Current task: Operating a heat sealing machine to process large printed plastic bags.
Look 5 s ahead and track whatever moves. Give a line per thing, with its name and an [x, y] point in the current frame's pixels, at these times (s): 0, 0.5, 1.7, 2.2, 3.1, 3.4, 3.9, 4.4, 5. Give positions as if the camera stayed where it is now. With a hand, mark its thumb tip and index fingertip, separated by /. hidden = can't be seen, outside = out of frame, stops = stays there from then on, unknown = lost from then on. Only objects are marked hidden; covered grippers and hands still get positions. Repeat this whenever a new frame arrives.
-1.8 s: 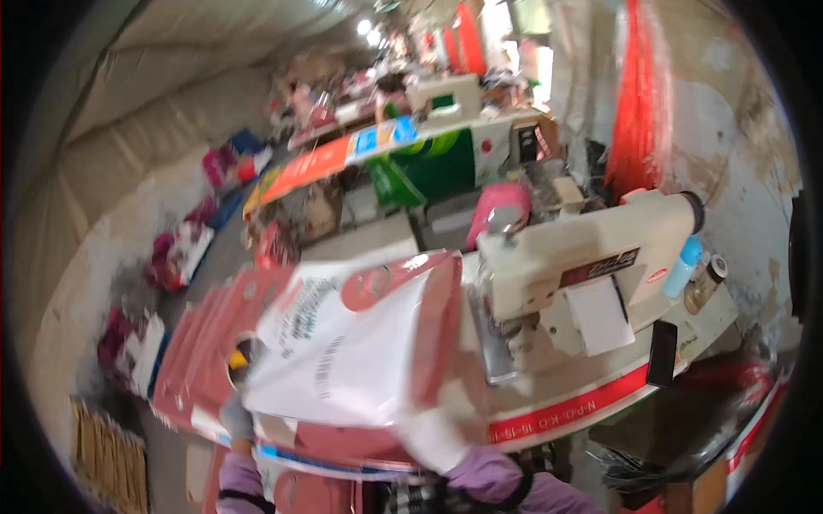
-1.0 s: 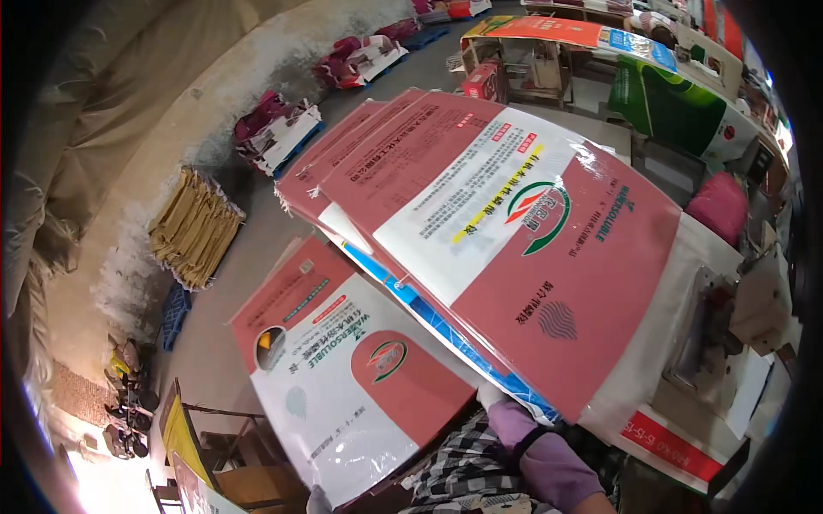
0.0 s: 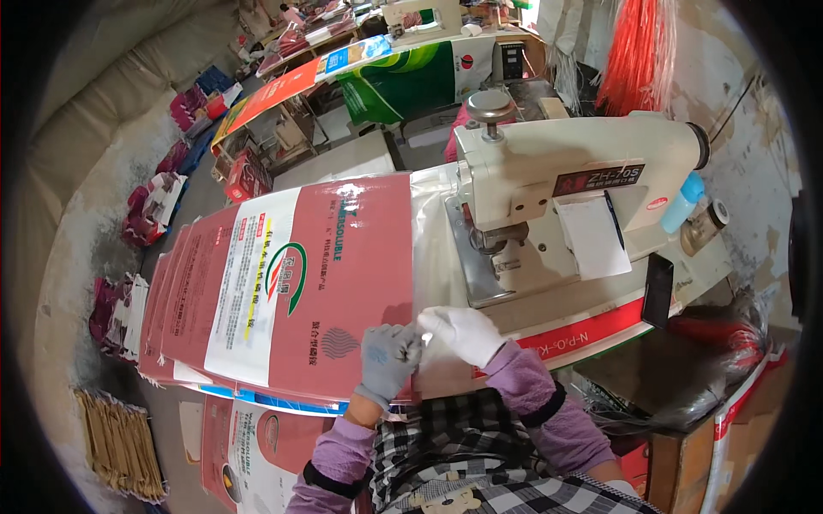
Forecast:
pink and white printed plastic bag: [289, 285] [287, 285] [289, 300] [295, 330] [305, 314] [372, 319] [374, 309] [319, 275] [342, 308]
left hand: [419, 341]/[418, 338] [418, 339]/[423, 334] [358, 407]/[345, 407] [285, 465]/[275, 452] [281, 211]/[284, 208] [440, 233]/[442, 236] [457, 236]/[458, 229] [426, 422]/[423, 435] [437, 444]/[430, 435]
right hand: [430, 313]/[433, 317] [411, 317]/[408, 326] [377, 384]/[379, 374] [441, 297]/[444, 279] [458, 368]/[453, 357] [536, 425]/[533, 410] [514, 401]/[508, 384] [455, 337]/[469, 318] [486, 437]/[486, 397]

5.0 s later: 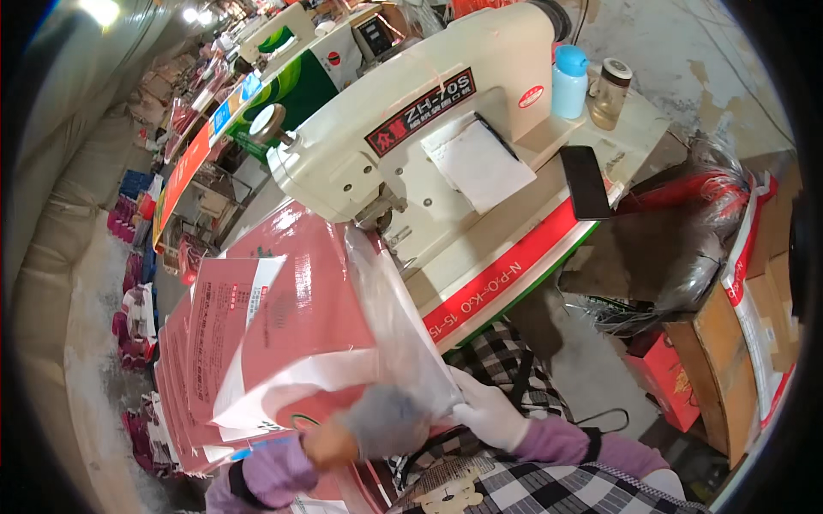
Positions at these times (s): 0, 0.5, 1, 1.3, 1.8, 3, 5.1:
pink and white printed plastic bag: [309, 337] [310, 292] [282, 285] [266, 283] [247, 329] [281, 249] [290, 513]
left hand: [409, 430]/[398, 423] [438, 408]/[442, 377] [463, 402]/[455, 407] [386, 360]/[387, 351] [417, 364]/[401, 361] [456, 415]/[460, 389] outside
right hand: [457, 408]/[442, 369] [451, 406]/[441, 356] [390, 275]/[391, 263] [432, 350]/[428, 312] [439, 363]/[429, 329] [391, 284]/[386, 243] [348, 432]/[336, 423]

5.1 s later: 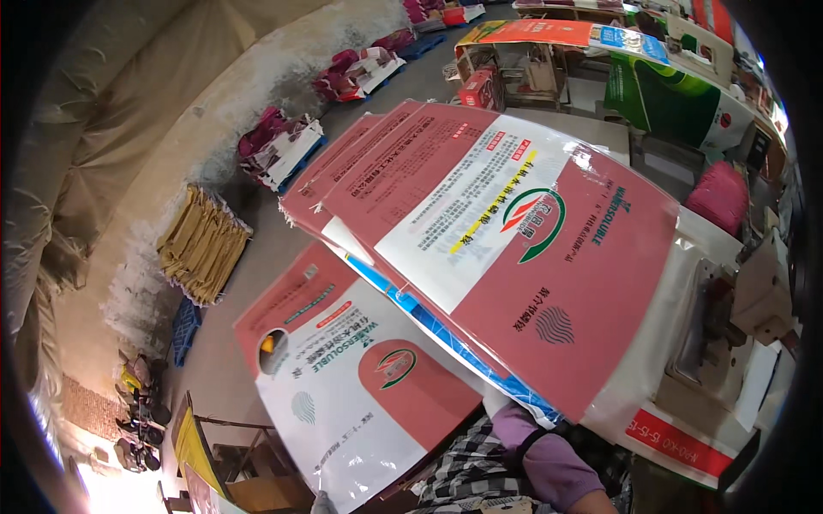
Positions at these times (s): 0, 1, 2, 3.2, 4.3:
pink and white printed plastic bag: [354, 388] [513, 456] stops
pink and white printed plastic bag: [508, 234] [517, 222] [501, 225] [496, 273] [562, 322]
left hand: [318, 502]/[312, 499] [617, 355]/[617, 351] [581, 358]/[582, 326] [390, 407]/[401, 396] [671, 291]/[674, 295]
right hand: [472, 375]/[472, 357] [636, 354]/[637, 353] [592, 382]/[594, 385] [652, 362]/[659, 350] [604, 506]/[614, 487]

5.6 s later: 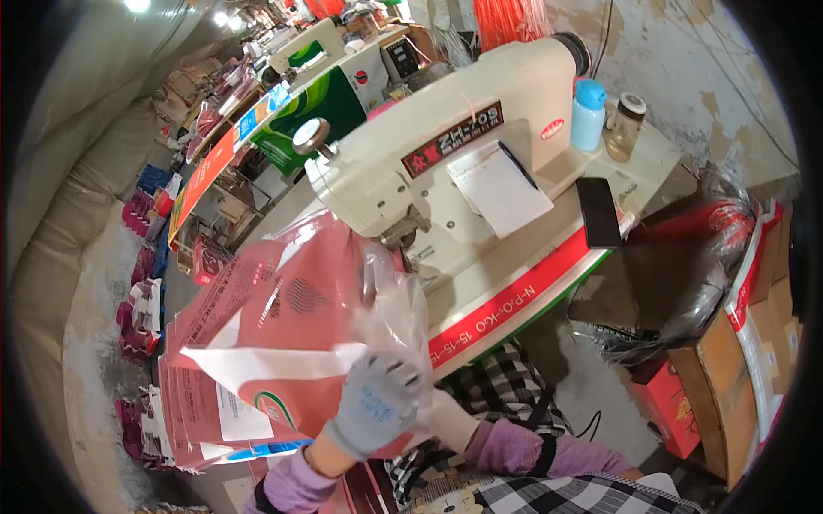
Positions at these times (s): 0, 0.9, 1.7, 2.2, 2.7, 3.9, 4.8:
pink and white printed plastic bag: [296, 341] [337, 275] [285, 319] [297, 286] [291, 305] [257, 438] [217, 473]
left hand: [422, 396]/[420, 380] [366, 392]/[372, 388] [433, 443]/[438, 437] [406, 436]/[410, 402] [121, 360]/[111, 340] outside [396, 364]/[376, 356]
right hand: [411, 413]/[398, 388] [426, 322]/[416, 305] [427, 354]/[430, 316] [399, 302]/[404, 293] [414, 373]/[406, 355] [297, 371]/[275, 340] [399, 471]/[398, 464]

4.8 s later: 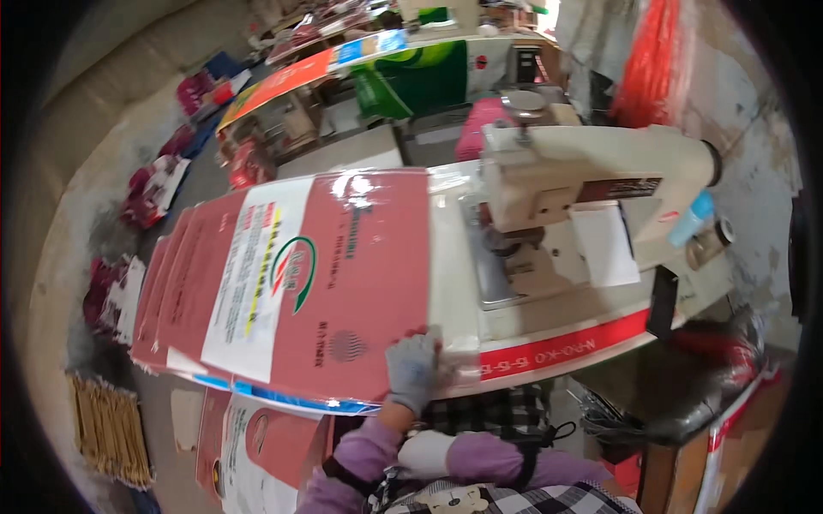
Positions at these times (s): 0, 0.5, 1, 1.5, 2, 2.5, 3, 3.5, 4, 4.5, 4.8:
pink and white printed plastic bag: [296, 279] [317, 276] [315, 281] [310, 282] [310, 284] [310, 336] [299, 343] [252, 347] [452, 313] [429, 256] [400, 264]
left hand: [452, 360]/[434, 343] [430, 343]/[432, 342] [411, 361]/[414, 352] [416, 356]/[404, 328] [394, 352]/[393, 362] [300, 486]/[300, 475] [276, 470]/[263, 463] [193, 229]/[197, 214] [477, 259]/[482, 254] [449, 347]/[443, 333] [429, 419]/[416, 404]
right hand: [402, 464]/[400, 455] [445, 332]/[450, 337] [464, 349]/[480, 327] [411, 370]/[410, 367] [404, 383]/[401, 373] [451, 308]/[466, 289] [468, 304]/[472, 298] [396, 420]/[385, 407] [538, 443]/[539, 427] [512, 352]/[512, 327] [477, 326]/[467, 313]

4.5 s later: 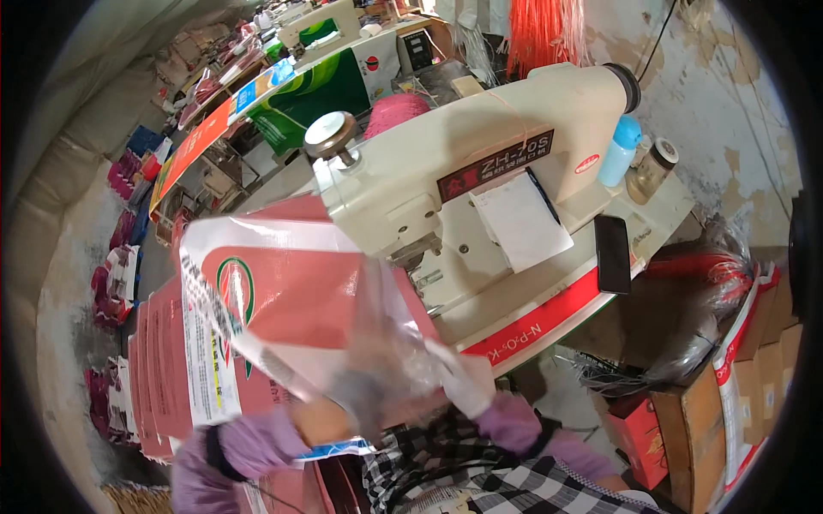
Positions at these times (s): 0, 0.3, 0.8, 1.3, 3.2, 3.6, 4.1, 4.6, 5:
pink and white printed plastic bag: [296, 315] [274, 327] [296, 342] [312, 366] [284, 344] [288, 333] [272, 347] [247, 362] outside
left hand: [371, 379]/[363, 367] [370, 452]/[356, 441] [439, 400]/[435, 381] [444, 471]/[445, 455] [396, 435]/[391, 413] [171, 311]/[165, 300] [238, 443]/[238, 425] [225, 456]/[241, 445] outside
right hand: [440, 362]/[431, 339] [393, 349]/[381, 340] [412, 392]/[404, 369] [445, 439]/[443, 394] [402, 325]/[404, 283] [426, 386]/[413, 367] [412, 404]/[410, 390] [333, 412]/[338, 392] [296, 479]/[269, 471]

